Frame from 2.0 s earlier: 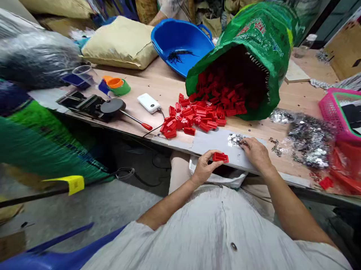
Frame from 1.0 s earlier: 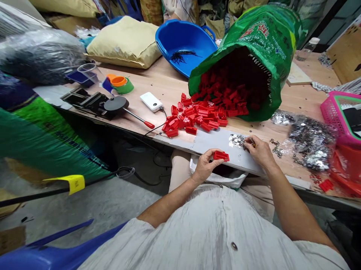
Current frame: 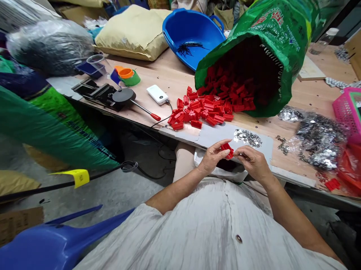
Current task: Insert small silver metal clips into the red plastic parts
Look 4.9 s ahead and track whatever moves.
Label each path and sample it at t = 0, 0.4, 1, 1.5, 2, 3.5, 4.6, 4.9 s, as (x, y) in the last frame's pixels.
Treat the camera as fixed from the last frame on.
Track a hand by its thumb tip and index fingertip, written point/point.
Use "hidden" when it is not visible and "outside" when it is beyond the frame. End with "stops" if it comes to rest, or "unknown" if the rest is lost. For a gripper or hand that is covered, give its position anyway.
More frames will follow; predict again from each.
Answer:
small yellow-handled screwdriver: (244, 155) (244, 157) (244, 154) (241, 154) (237, 153) (237, 153) (235, 153) (240, 153)

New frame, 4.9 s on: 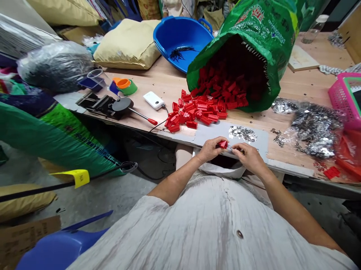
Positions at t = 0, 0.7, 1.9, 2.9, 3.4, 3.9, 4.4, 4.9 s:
small yellow-handled screwdriver: (235, 149) hidden hidden hidden hidden hidden (247, 151) (248, 150)
left hand: (228, 151)/(229, 144) (222, 143)/(221, 148) (208, 155)/(208, 153) (199, 127)/(197, 118) (212, 122)/(214, 115) (197, 125)/(186, 112) (203, 127)/(195, 113) (192, 113)/(185, 106)

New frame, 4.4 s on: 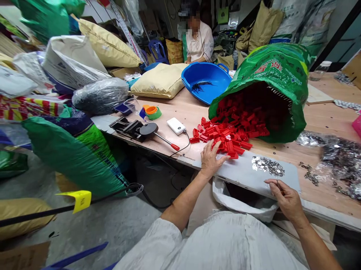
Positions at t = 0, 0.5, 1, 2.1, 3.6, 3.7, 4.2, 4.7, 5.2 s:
red plastic part: hidden (235, 158) (235, 158) (235, 158) (236, 158) (238, 159) (257, 175) (262, 185) (260, 188)
small yellow-handled screwdriver: (279, 187) (281, 186) (282, 183) hidden (320, 188) (326, 190) (308, 188) (289, 190) (285, 193)
left hand: (228, 155)/(220, 141) (215, 140)/(208, 133) (218, 144)/(215, 139) (214, 140)/(212, 137) (238, 162)/(237, 154) (239, 163)/(239, 156) (264, 181)/(256, 171) (261, 183)/(261, 177) (259, 181)/(262, 179)
right hand: (270, 185)/(266, 183) (271, 182)/(267, 181) (272, 179)/(268, 180) (309, 166)/(306, 164) (309, 186)/(306, 185) (313, 186)/(310, 184) (291, 185)/(290, 183) (276, 186)/(272, 185) (272, 189)/(268, 187)

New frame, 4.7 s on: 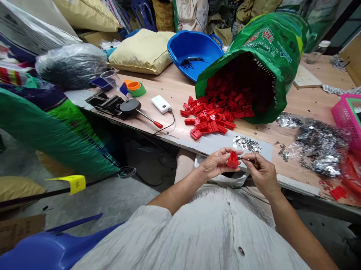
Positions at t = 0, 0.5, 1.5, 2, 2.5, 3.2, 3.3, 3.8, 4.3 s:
red plastic part: (233, 159) (232, 162) (233, 165) (234, 167) (235, 162) (233, 163) (230, 159) (226, 157) (228, 155)
small yellow-handled screwdriver: (256, 163) (251, 166) (253, 161) (249, 162) (251, 162) (250, 162) (253, 158) (253, 151) (253, 143)
left hand: (231, 157)/(234, 153) (232, 155)/(235, 155) (235, 158)/(235, 159) (238, 159)/(238, 161) (240, 167)/(241, 159) (235, 167)/(235, 160) (232, 163)/(232, 156) (229, 158)/(228, 153) (229, 157)/(228, 148)
right hand: (245, 160)/(243, 159) (242, 163)/(238, 161) (242, 162)/(242, 162) (238, 163)/(244, 165) (241, 161)/(243, 158) (240, 165)/(238, 158) (242, 159)/(242, 153) (246, 146)/(244, 146) (246, 145)/(248, 146)

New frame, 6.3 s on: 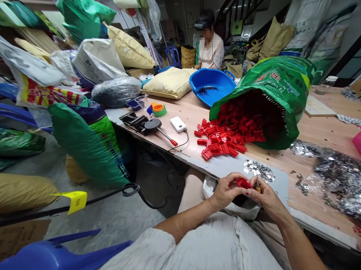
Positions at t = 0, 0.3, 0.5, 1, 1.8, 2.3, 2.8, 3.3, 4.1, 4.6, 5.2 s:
red plastic part: (243, 184) (243, 183) (238, 180) (236, 176) (236, 176) (236, 177) (240, 185) (236, 195) hidden hidden hidden
small yellow-handled screwdriver: (258, 186) (257, 185) (255, 183) (249, 186) (242, 182) (256, 187) hidden hidden hidden hidden hidden
left hand: (249, 192)/(247, 180) (250, 195)/(245, 181) (244, 188)/(240, 175) (241, 185)/(245, 173) (240, 182)/(243, 175) (244, 181)/(240, 174) (238, 177)/(240, 181) (238, 189)/(232, 191) (234, 191)/(234, 187) (211, 161)/(207, 149) (215, 162)/(212, 152)
right hand: (248, 188)/(252, 189) (247, 187)/(251, 187) (249, 184)/(245, 176) (248, 187)/(243, 183) (244, 185)/(240, 184) (253, 190)/(248, 180) (248, 190)/(243, 180) (261, 190)/(252, 185) (299, 174)/(294, 170) (295, 173)/(295, 173) (302, 175)/(299, 172)

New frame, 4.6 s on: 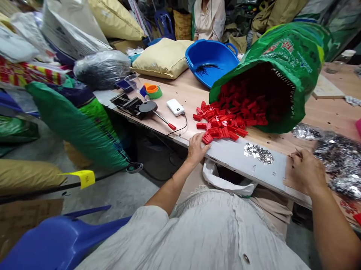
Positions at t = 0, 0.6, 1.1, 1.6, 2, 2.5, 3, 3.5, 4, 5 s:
red plastic part: (207, 139) (212, 140) (224, 146) (236, 158) (242, 166) (243, 168) (245, 169) (246, 177) (246, 175) (241, 169)
small yellow-handled screwdriver: hidden hidden hidden (271, 163) (270, 165) (268, 166) (266, 168) (260, 172) (264, 175) (271, 162)
left hand: (210, 145)/(206, 133) (214, 145)/(212, 135) (226, 153)/(222, 138) (232, 158)/(238, 152) (242, 170)/(244, 159) (243, 172)/(246, 161) (245, 173)/(247, 162) (249, 179)/(254, 170) (250, 180)/(254, 173) (243, 173)/(243, 162)
right hand: (293, 156)/(293, 156) (300, 158)/(297, 155) (293, 155)/(288, 150) (260, 163)/(256, 161) (250, 167)/(247, 166) (250, 169)/(245, 167) (254, 168)/(251, 166) (249, 173)/(257, 175) (252, 174)/(256, 173) (263, 161)/(261, 159)

